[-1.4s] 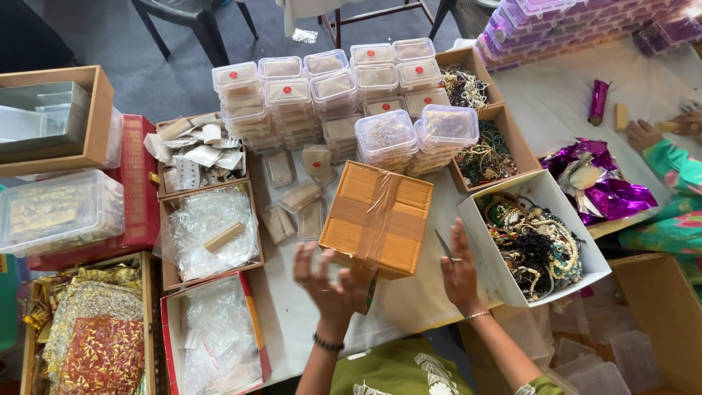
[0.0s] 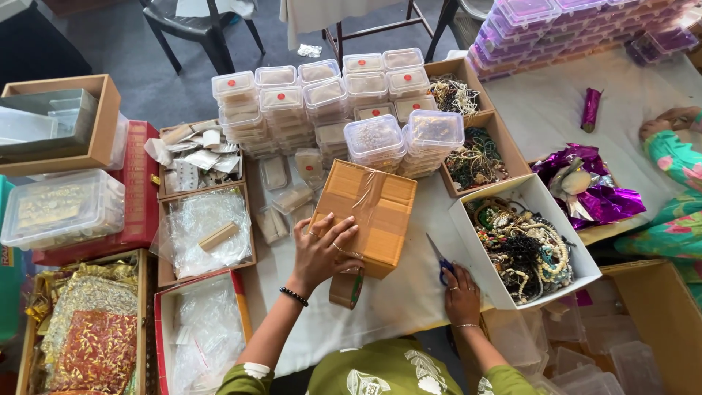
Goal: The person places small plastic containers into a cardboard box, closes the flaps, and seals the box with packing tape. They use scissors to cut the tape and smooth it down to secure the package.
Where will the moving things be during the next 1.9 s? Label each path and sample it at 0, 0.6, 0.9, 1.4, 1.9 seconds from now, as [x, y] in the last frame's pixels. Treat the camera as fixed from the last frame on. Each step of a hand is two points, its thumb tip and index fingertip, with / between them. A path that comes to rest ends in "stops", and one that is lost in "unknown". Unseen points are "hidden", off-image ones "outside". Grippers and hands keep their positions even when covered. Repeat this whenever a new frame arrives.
left hand: [363, 265]/[354, 227] [349, 276]/[332, 246] [344, 296]/[340, 289] [348, 285]/[347, 286] [343, 293]/[334, 277]
right hand: [449, 286]/[445, 267] [450, 285]/[445, 266] [450, 285]/[445, 266] [430, 283]/[439, 263] [310, 307]/[293, 295]

